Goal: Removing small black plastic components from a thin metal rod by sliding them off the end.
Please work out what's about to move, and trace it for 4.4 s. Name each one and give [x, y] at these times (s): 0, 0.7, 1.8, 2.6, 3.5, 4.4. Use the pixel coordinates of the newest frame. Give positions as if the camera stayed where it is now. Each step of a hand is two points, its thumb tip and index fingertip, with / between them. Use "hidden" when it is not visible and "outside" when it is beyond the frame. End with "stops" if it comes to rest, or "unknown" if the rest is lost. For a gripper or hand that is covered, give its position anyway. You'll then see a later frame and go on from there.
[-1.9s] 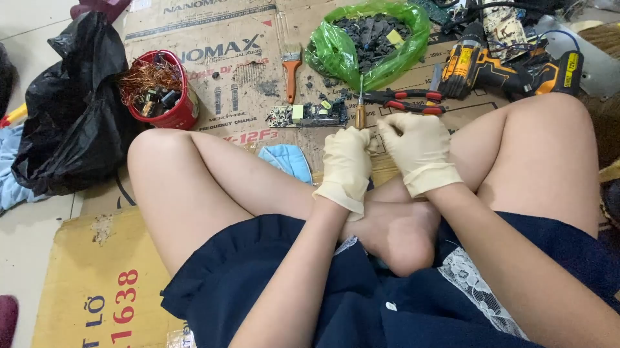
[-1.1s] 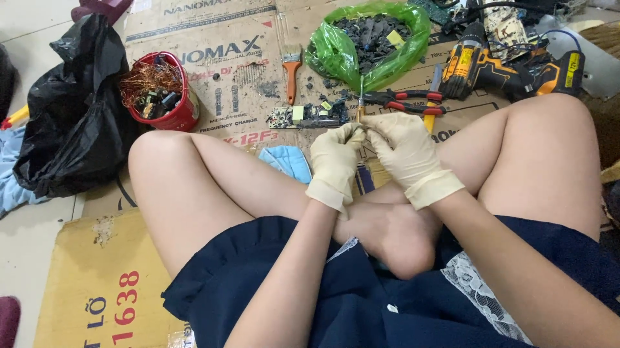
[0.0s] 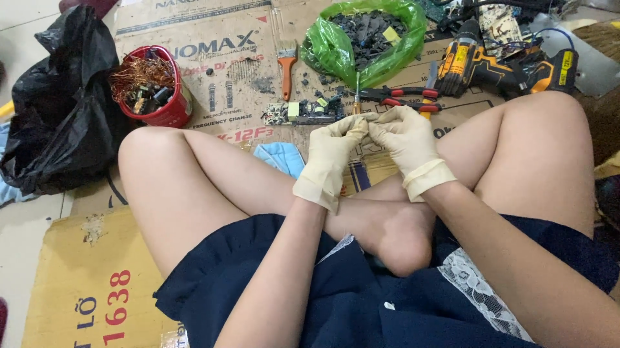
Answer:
small dark component with thin metal wire: [366, 122] [363, 131] [363, 135] [366, 135] [362, 123] [359, 122]
left hand: [369, 121]/[365, 113] [366, 135]/[364, 127] [324, 178]/[325, 170] [363, 137]/[364, 128] [361, 127]/[360, 116] [360, 118]/[360, 102]
right hand: [366, 127]/[379, 119] [368, 133]/[363, 123] [364, 139]/[362, 123] [367, 132]/[365, 124] [372, 130]/[366, 122] [361, 130]/[364, 122]

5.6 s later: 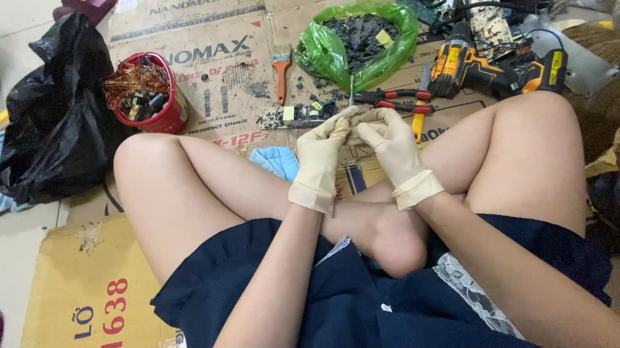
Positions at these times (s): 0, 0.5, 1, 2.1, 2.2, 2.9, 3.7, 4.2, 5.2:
small dark component with thin metal wire: [352, 122] [365, 140] [362, 134] [368, 138] [370, 137] [357, 127] [358, 130] [353, 123] [354, 122]
left hand: [347, 116]/[351, 107] [363, 142]/[367, 128] [362, 136]/[362, 128] [365, 144]/[365, 137] [365, 143]/[367, 136] [356, 136]/[358, 123] [357, 126]/[357, 107] [351, 122]/[355, 106] [356, 123]/[351, 110]
right hand: [356, 127]/[358, 116] [368, 142]/[367, 136] [364, 130]/[372, 125] [380, 124]/[374, 118] [392, 122]/[390, 115] [374, 130]/[360, 116] [361, 141]/[358, 137] [358, 135]/[358, 128] [353, 131]/[362, 121]

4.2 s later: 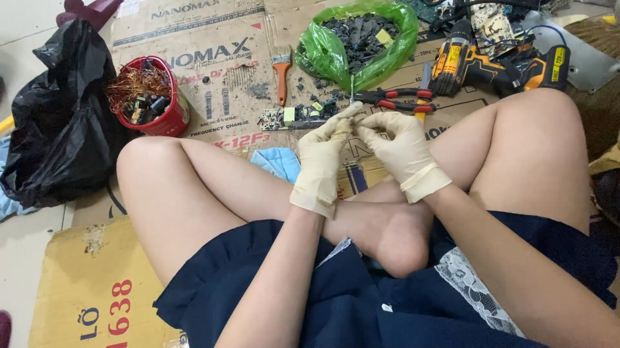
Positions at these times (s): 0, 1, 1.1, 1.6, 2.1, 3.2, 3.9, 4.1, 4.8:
small dark component with thin metal wire: [353, 122] [354, 120] [354, 122] [356, 124] [356, 127] [358, 130] [355, 128] [357, 131] [364, 136]
left hand: [350, 120]/[354, 104] [355, 121]/[351, 108] [354, 122]/[355, 106] [353, 126]/[357, 107] [351, 129]/[355, 114] [362, 129]/[358, 120] [353, 132]/[353, 120] [362, 133]/[356, 123] [363, 139]/[365, 128]
right hand: [358, 133]/[358, 127] [353, 130]/[361, 120] [353, 137]/[359, 125] [364, 133]/[361, 122] [352, 142]/[361, 131] [359, 134]/[375, 120] [357, 129]/[359, 112] [360, 134]/[348, 126] [368, 135]/[373, 131]

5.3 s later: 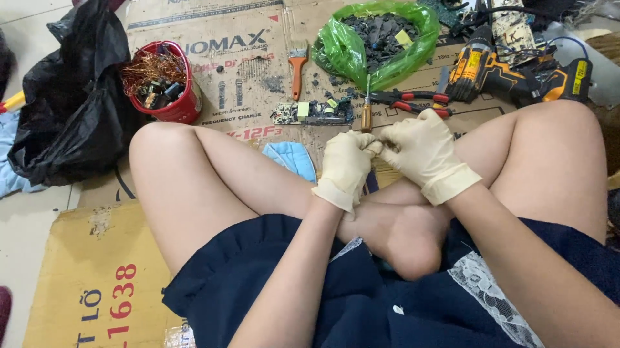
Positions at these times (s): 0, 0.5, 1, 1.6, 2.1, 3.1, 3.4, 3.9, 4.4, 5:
small dark component with thin metal wire: [381, 143] [376, 136] [377, 145] [379, 140] [381, 137] [371, 119] [377, 120] [376, 123] [374, 126] [377, 129]
left hand: [380, 147]/[377, 140] [376, 146]/[375, 140] [376, 145]/[376, 138] [377, 144]/[380, 139] [377, 141]/[382, 134] [371, 120]/[371, 104] [383, 118]/[377, 104] [381, 125]/[377, 114] [374, 132]/[371, 113] [380, 134]/[378, 120]
right hand: [382, 148]/[383, 143] [387, 133]/[388, 128] [383, 140]/[387, 137] [388, 145]/[390, 149] [452, 101]/[417, 110] [371, 128]/[379, 122] [367, 125]/[375, 120] [371, 127]/[383, 115] [377, 129]/[378, 115] [382, 125]/[387, 123]

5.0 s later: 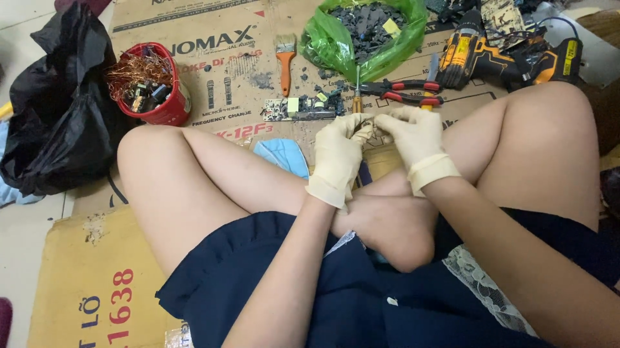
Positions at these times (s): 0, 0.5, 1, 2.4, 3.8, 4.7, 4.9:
small dark component with thin metal wire: [371, 125] [370, 126] [374, 122] [382, 132] [365, 124] [374, 122] [370, 119]
left hand: [373, 130]/[371, 116] [373, 130]/[369, 123] [375, 130]/[372, 118] [381, 138]/[382, 128] [370, 116]/[361, 106] [371, 121]/[375, 118] [371, 121]/[372, 111]
right hand: [375, 120]/[380, 118] [373, 130]/[374, 128] [384, 113]/[382, 112] [456, 65]/[406, 100] [368, 139]/[365, 132] [365, 126]/[371, 112] [365, 122]/[371, 108]

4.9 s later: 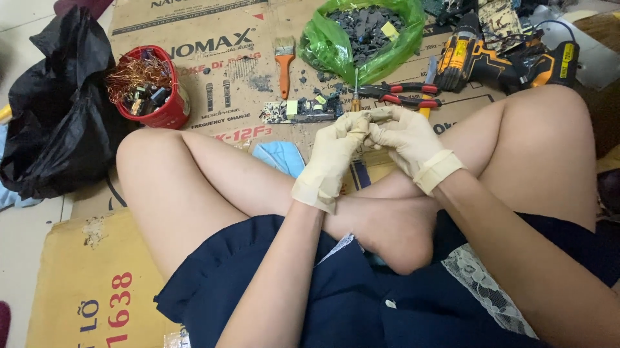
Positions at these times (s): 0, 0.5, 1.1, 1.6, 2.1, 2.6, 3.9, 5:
left hand: [369, 123]/[370, 113] [360, 117]/[362, 100] [358, 110]/[355, 101] [351, 114]/[353, 104] [361, 114]/[360, 102] [373, 118]/[370, 108] [365, 120]/[365, 107] [370, 127]/[372, 114]
right hand: [363, 125]/[369, 111] [363, 131]/[373, 114] [368, 121]/[379, 110] [374, 118]/[384, 110] [368, 122]/[382, 114] [366, 125]/[379, 116] [372, 116]/[375, 110] [378, 117]/[381, 111]

